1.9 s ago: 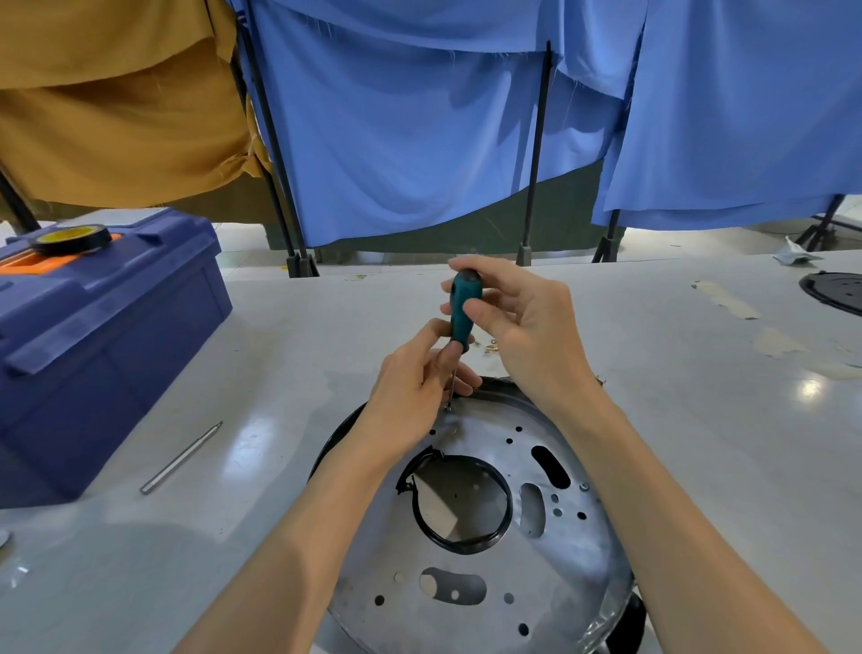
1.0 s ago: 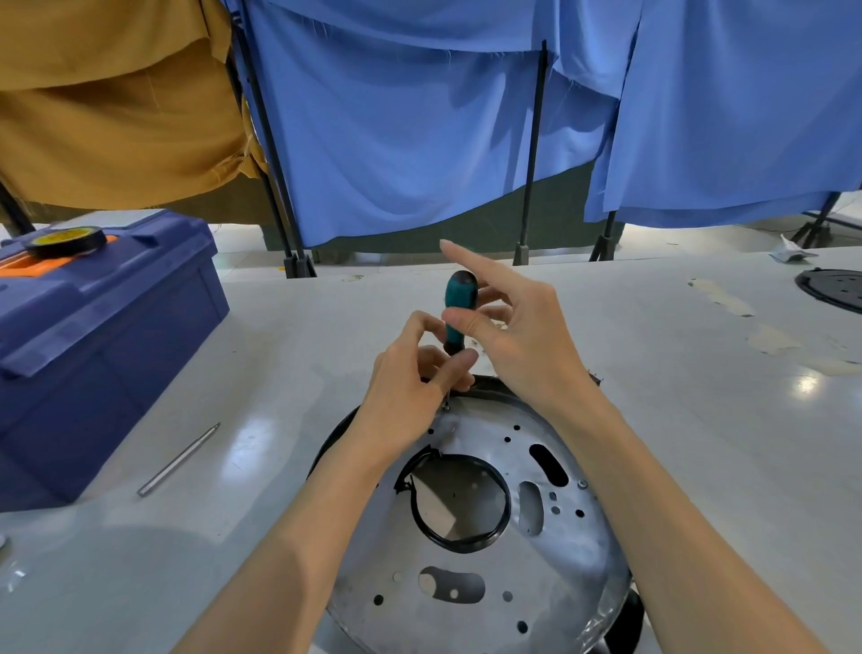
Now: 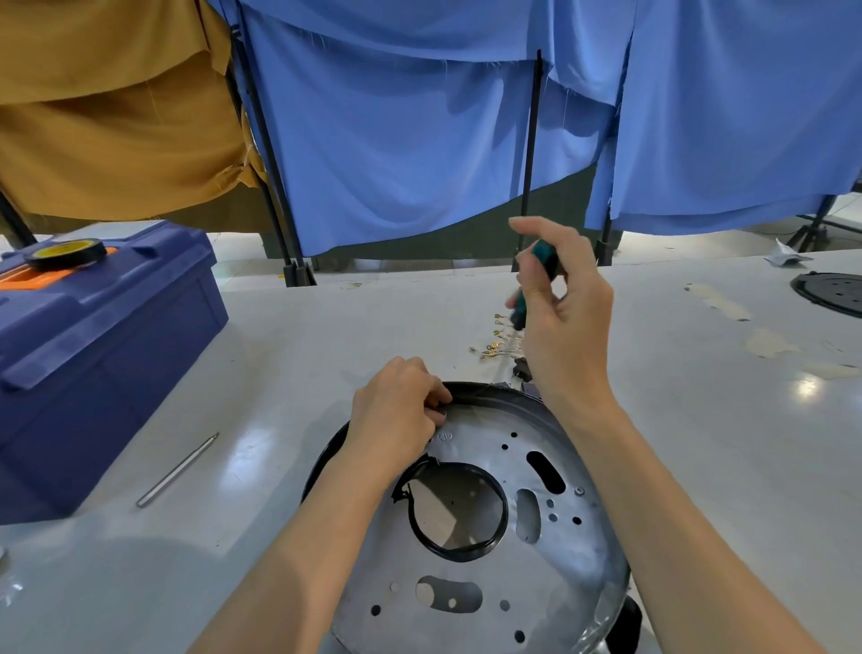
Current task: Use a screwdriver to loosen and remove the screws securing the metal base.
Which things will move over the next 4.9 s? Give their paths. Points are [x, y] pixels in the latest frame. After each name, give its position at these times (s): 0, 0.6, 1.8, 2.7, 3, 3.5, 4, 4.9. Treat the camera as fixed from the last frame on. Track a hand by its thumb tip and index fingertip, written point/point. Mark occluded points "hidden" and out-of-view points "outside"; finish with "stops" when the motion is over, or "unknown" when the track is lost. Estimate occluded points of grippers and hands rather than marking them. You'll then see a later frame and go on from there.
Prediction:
teal-handled screwdriver: [523, 305] [492, 372] [495, 354] [621, 420] [612, 384] [603, 410] [572, 370] [539, 324]
round perforated metal base: [467, 535] [468, 535] [466, 529] [465, 532] [458, 532] [437, 539] [447, 531] [449, 546]
small silver screw: [446, 436] hidden [460, 365] hidden hidden hidden hidden hidden
left hand: [431, 403]/[451, 388] [434, 398]/[441, 390] [431, 359]/[448, 354] [451, 390]/[446, 368] [441, 394]/[431, 383] [408, 407]/[392, 400] [461, 427]/[453, 375] [466, 448]/[427, 398]
right hand: [528, 259]/[514, 226] [492, 380]/[462, 381] [457, 368]/[463, 376] [564, 413]/[574, 412] [539, 375]/[571, 397] [526, 436]/[541, 427] [514, 399]/[542, 398] [510, 315]/[498, 297]

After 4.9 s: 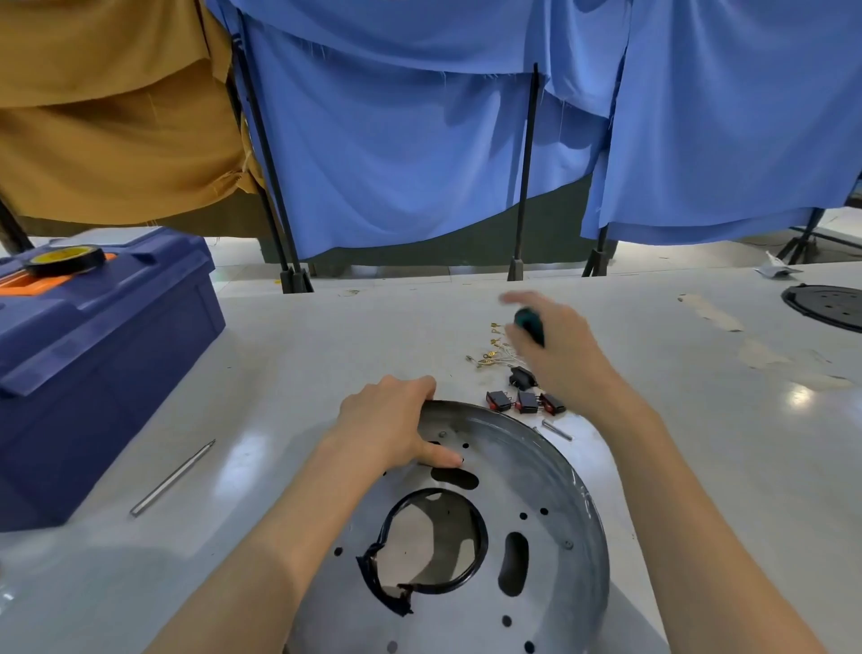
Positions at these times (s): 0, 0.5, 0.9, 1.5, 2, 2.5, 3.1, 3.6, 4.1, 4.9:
teal-handled screwdriver: [535, 334] [496, 340] [478, 354] [470, 355] [453, 352] [448, 351] stops
left hand: [462, 457]/[424, 406] [465, 460]/[401, 427] [465, 461]/[400, 427] [466, 460]/[401, 426] [455, 364]/[462, 344] [455, 361]/[453, 366] [464, 375]/[441, 363] [435, 359]/[454, 371] [453, 370]/[457, 372] [436, 361]/[453, 373]
right hand: [507, 325]/[495, 307] [505, 288]/[509, 284] [478, 302]/[487, 298] [465, 310]/[472, 300] [453, 330]/[431, 302] [431, 324]/[423, 280] [449, 339]/[413, 300] [446, 326]/[421, 296] [416, 334]/[414, 297] [435, 326]/[422, 292]

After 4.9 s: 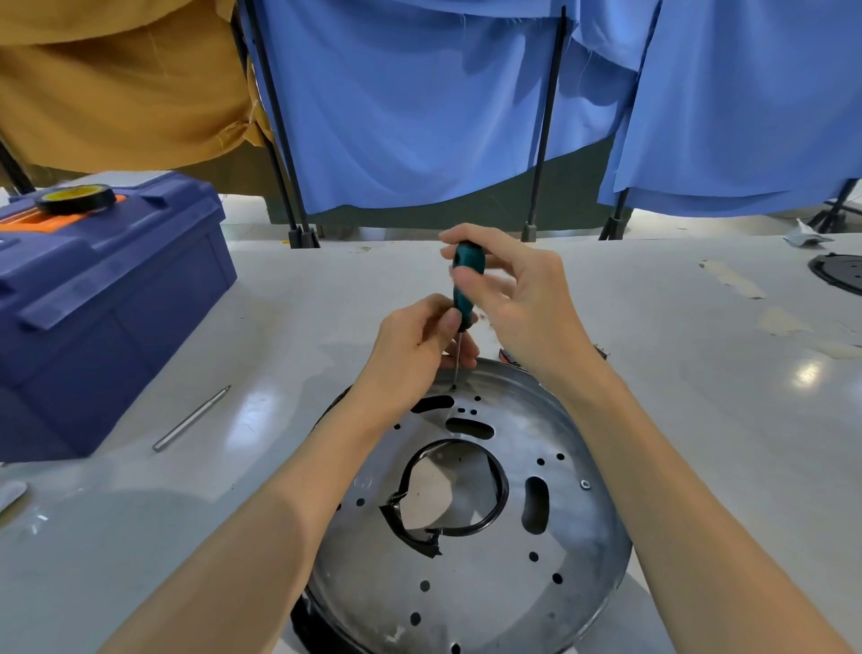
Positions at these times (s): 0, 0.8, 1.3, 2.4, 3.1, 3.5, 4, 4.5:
left hand: [454, 310]/[471, 323] [455, 308]/[468, 321] [469, 314]/[469, 321] [469, 308]/[478, 321] [473, 311]/[465, 327] [474, 312]/[462, 325] [479, 319]/[450, 329] [469, 308]/[469, 318]
right hand: [457, 272]/[444, 235] [468, 271]/[447, 239] [444, 273]/[445, 232] [474, 283]/[447, 231] [459, 273]/[449, 229] [462, 275]/[449, 227] [459, 277]/[438, 226] [466, 273]/[442, 227]

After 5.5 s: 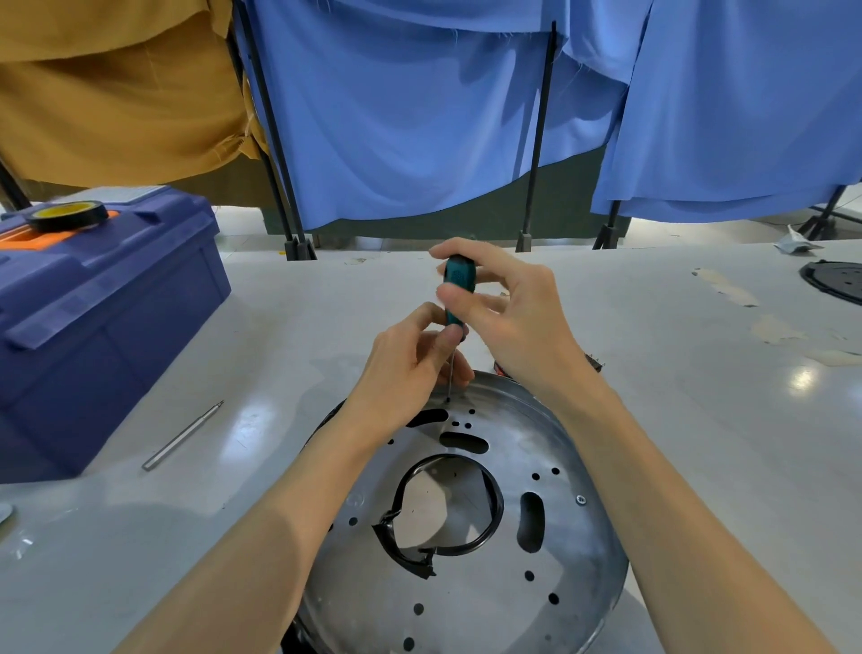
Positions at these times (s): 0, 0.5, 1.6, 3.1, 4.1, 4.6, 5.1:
right hand: [444, 286]/[434, 254] [435, 285]/[431, 248] [447, 289]/[431, 255] [464, 295]/[442, 239] [438, 285]/[435, 251] [450, 283]/[444, 236] [454, 287]/[440, 241]

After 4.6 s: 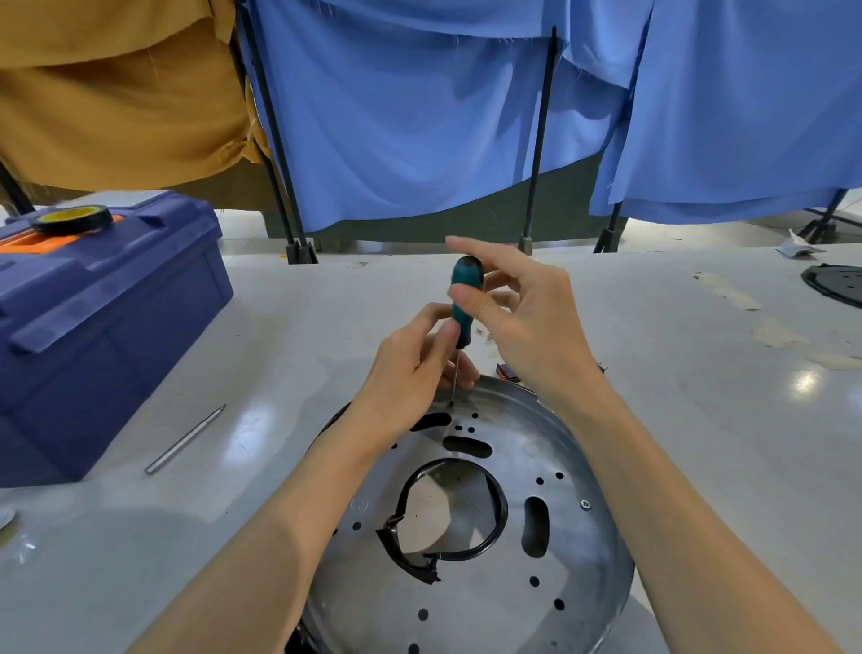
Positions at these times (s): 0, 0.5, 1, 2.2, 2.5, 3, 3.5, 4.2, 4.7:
teal-handled screwdriver: [461, 321] [459, 316] [459, 322] [459, 318] [462, 318] [464, 325] [535, 286] [490, 373] [490, 373]
left hand: [461, 324]/[471, 324] [463, 331]/[466, 330] [474, 337]/[465, 321] [459, 330]/[466, 337] [458, 330]/[467, 338] [479, 341]/[467, 324] [437, 381]/[459, 378] [440, 383]/[448, 382] [441, 392]/[459, 383]
right hand: [454, 287]/[448, 240] [458, 291]/[444, 245] [443, 291]/[441, 243] [460, 286]/[446, 249] [466, 287]/[450, 245] [438, 292]/[444, 242] [534, 235]/[512, 207] [475, 387]/[463, 389] [477, 387]/[462, 394]

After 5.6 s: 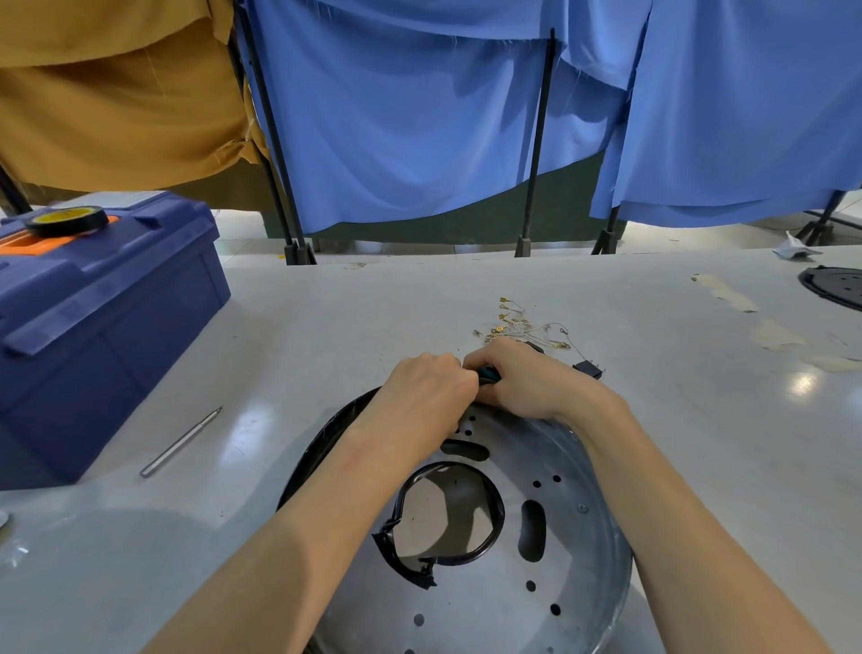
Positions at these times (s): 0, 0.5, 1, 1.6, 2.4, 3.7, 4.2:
teal-handled screwdriver: [489, 375] [488, 374] [514, 333] [503, 297] [484, 315] [456, 324] [470, 323]
left hand: [440, 387]/[450, 394] [436, 396]/[439, 394] [436, 370]/[456, 368] [419, 379]/[436, 369] [421, 380]/[433, 369] [478, 346]/[467, 314] [464, 348]/[474, 334]
right hand: [469, 388]/[471, 395] [470, 390]/[458, 393] [489, 339]/[473, 313] [504, 258]/[516, 237] [486, 278]/[495, 256] [455, 303]/[429, 267] [465, 301]/[454, 264]

